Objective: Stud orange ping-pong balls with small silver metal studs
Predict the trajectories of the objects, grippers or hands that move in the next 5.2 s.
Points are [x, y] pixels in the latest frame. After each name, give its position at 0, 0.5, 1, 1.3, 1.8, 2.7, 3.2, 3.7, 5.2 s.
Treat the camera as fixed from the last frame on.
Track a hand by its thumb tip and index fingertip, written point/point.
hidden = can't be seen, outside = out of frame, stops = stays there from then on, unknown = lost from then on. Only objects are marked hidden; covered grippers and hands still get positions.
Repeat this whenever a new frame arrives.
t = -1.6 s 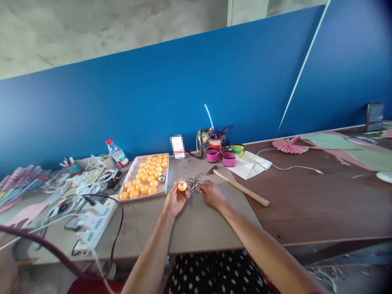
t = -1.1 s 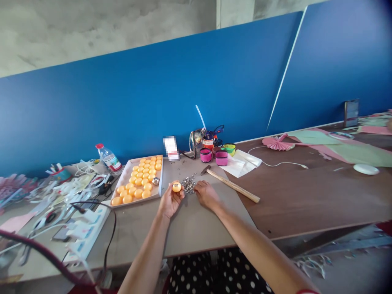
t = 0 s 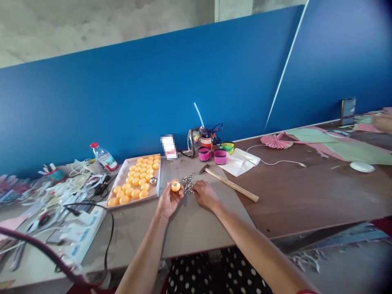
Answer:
orange ping-pong ball: [175, 186] [177, 189] [179, 189] [182, 189] stops
left hand: [172, 183]/[178, 182] [173, 185]/[178, 183] [178, 191]/[179, 183] [181, 191]/[181, 183] [184, 192]/[184, 184] stops

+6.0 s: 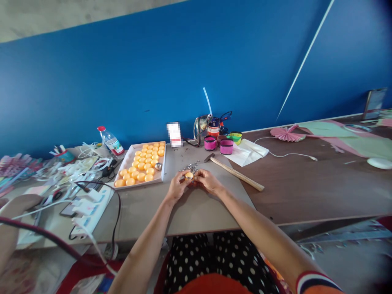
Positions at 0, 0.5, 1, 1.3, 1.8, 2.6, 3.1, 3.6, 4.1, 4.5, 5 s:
left hand: [192, 180]/[190, 172] [186, 175]/[187, 168] [184, 174]/[184, 167] [183, 174]/[184, 168] [185, 175]/[185, 167] [189, 178]/[189, 169] stops
right hand: [193, 178]/[196, 177] [201, 172]/[199, 171] [207, 176]/[201, 173] [204, 178]/[200, 178] [198, 172]/[198, 170] [194, 175]/[195, 175] stops

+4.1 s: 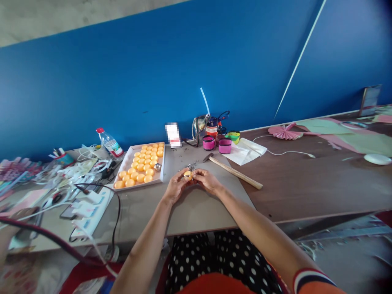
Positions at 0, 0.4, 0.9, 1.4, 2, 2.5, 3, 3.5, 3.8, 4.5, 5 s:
left hand: [189, 179]/[189, 170] [189, 179]/[188, 170] [189, 179]/[189, 170] [190, 180]/[189, 170] [188, 177]/[187, 168] [181, 174]/[183, 167] [177, 172]/[181, 166] [178, 174]/[180, 168] stops
right hand: [192, 177]/[194, 177] [192, 177]/[194, 177] [192, 177]/[193, 177] [192, 178]/[193, 177] [199, 170]/[200, 170] [208, 169]/[204, 169] [208, 170]/[204, 168] [209, 168]/[205, 166] [206, 171]/[202, 170] [204, 175]/[201, 176] [200, 168]/[200, 169]

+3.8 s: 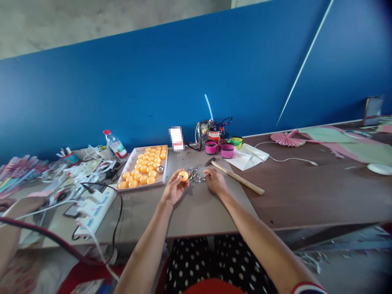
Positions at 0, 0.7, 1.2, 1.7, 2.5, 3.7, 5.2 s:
left hand: [181, 176]/[183, 170] [181, 175]/[184, 169] [183, 177]/[184, 169] [186, 178]/[187, 171] [188, 178]/[189, 173] stops
right hand: [208, 175]/[204, 173] [206, 178]/[203, 179] [202, 171]/[202, 173] [196, 176]/[197, 176] [195, 177]/[196, 177] [195, 178]/[196, 179] [194, 179]/[195, 180]

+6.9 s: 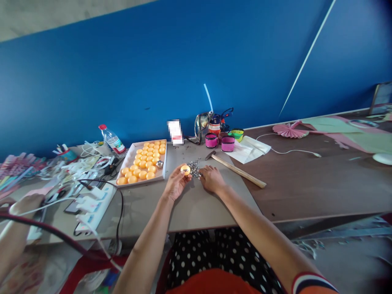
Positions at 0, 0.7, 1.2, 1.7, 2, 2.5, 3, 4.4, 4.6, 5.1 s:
left hand: [185, 172]/[186, 165] [184, 171]/[186, 165] [184, 171]/[186, 165] [184, 171]/[185, 164] [183, 171]/[184, 164] [185, 172]/[186, 165] [187, 173]/[188, 166] [189, 175]/[192, 171] stops
right hand: [200, 177]/[199, 173] [201, 173]/[200, 175] [203, 171]/[201, 172] [204, 168]/[201, 170] [205, 166]/[202, 169] [201, 168]/[199, 169] [197, 172]/[197, 170] [195, 174]/[197, 175] stops

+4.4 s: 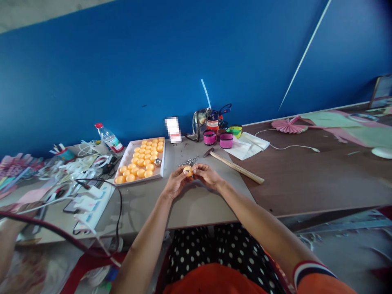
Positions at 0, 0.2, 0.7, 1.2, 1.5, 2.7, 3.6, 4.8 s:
orange ping-pong ball: [188, 171] [188, 171] [188, 171] [188, 171] [188, 171] [183, 169] [180, 168] [178, 168]
wooden-handled hammer: [233, 165] [233, 165] [233, 165] [233, 165] [233, 165] [233, 165] [225, 159] [201, 166]
left hand: [187, 172]/[190, 168] [187, 172]/[190, 168] [188, 173]/[190, 168] [189, 174]/[190, 168] [189, 174]/[190, 168] [182, 169]/[184, 166] [182, 170]/[180, 163] [182, 170]/[177, 165]
right hand: [193, 172]/[195, 172] [193, 172]/[195, 172] [193, 172]/[195, 172] [193, 173]/[195, 172] [193, 172]/[195, 172] [210, 160]/[209, 158] [219, 156]/[217, 152] [201, 167]/[198, 165]

